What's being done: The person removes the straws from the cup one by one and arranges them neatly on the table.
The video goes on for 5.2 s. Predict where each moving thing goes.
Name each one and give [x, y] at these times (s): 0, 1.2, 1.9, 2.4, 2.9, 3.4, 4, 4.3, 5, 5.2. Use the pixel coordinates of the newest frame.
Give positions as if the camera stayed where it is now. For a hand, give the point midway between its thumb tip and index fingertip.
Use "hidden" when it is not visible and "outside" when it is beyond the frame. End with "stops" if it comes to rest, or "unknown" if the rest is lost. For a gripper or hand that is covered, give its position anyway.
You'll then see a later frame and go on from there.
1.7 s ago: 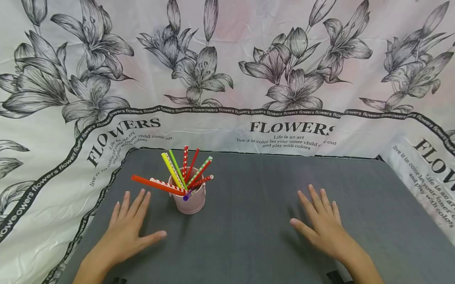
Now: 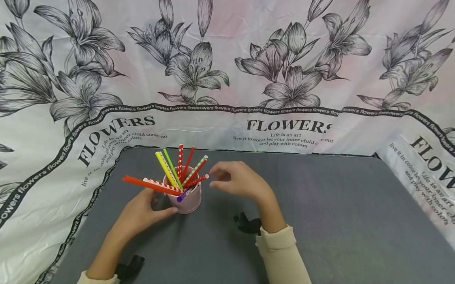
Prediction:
red straw with small white dots: [196, 181] [195, 183] [195, 175] [201, 169] [211, 161] [233, 151] [246, 155] [244, 161] [238, 170] [237, 171]
left hand: [174, 196] [187, 192] stops
right hand: [215, 181] [198, 186] [201, 177] [208, 165] [218, 159] [240, 142] [251, 143] [248, 154] [242, 162] [241, 164]

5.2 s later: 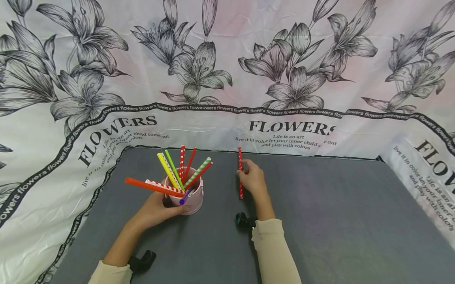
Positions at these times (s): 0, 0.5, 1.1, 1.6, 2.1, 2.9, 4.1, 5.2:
green and white striped straw: [197, 173] [197, 173] [197, 173] [197, 173] [197, 173] [199, 170] [245, 153] [252, 168]
right hand: [243, 165] [242, 168] [235, 162] [207, 173] [202, 175] [207, 168] [253, 140] [251, 155]

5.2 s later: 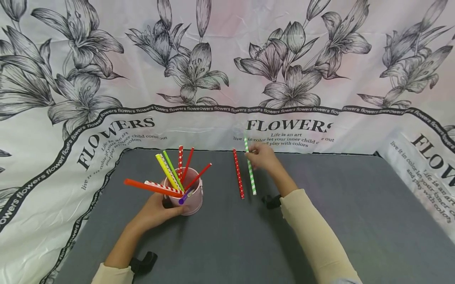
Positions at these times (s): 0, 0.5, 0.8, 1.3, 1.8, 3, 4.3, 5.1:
red straw with large white spots: [181, 163] [181, 163] [181, 163] [181, 163] [181, 163] [180, 162] [186, 164] [206, 141]
right hand: [249, 154] [252, 159] [254, 165] [253, 162] [222, 149] [184, 170] [188, 164] [215, 129]

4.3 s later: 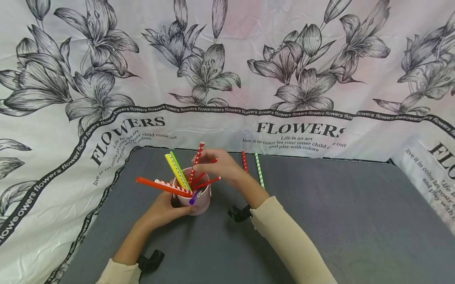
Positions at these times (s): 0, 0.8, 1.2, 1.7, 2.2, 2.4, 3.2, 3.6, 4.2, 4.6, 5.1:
red straw with large white spots: [196, 164] [218, 141] [220, 143] [233, 149] [240, 164] [243, 169] [270, 173] [272, 175] stops
right hand: [198, 165] [226, 130] [226, 138] [236, 144] [242, 158] [244, 164] [270, 167] [273, 169] stops

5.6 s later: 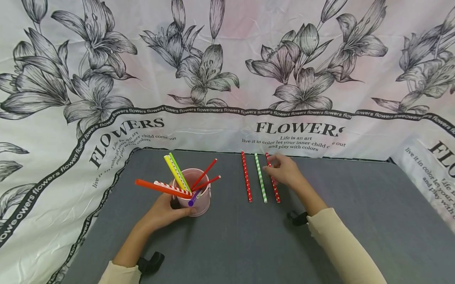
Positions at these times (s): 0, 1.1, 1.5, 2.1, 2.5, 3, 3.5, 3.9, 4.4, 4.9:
red and white striped straw: [173, 188] [173, 188] [173, 188] [169, 184] [169, 181] [170, 179] [173, 180] [174, 179] [178, 170] [182, 169]
right hand: [269, 165] [202, 172] [178, 189] [175, 187] [178, 186] [182, 188] [182, 186] [183, 187] [183, 180] [185, 179]

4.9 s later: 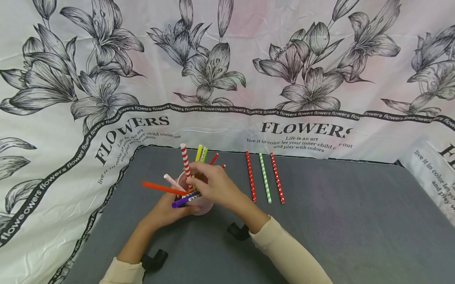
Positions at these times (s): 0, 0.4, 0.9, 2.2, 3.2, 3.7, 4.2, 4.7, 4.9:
red and white striped straw: [187, 168] [194, 162] [215, 147] [267, 156] [286, 166] [290, 173] [289, 177] stops
right hand: [190, 178] [195, 169] [214, 154] [269, 159] [288, 166] [291, 172] [291, 177] stops

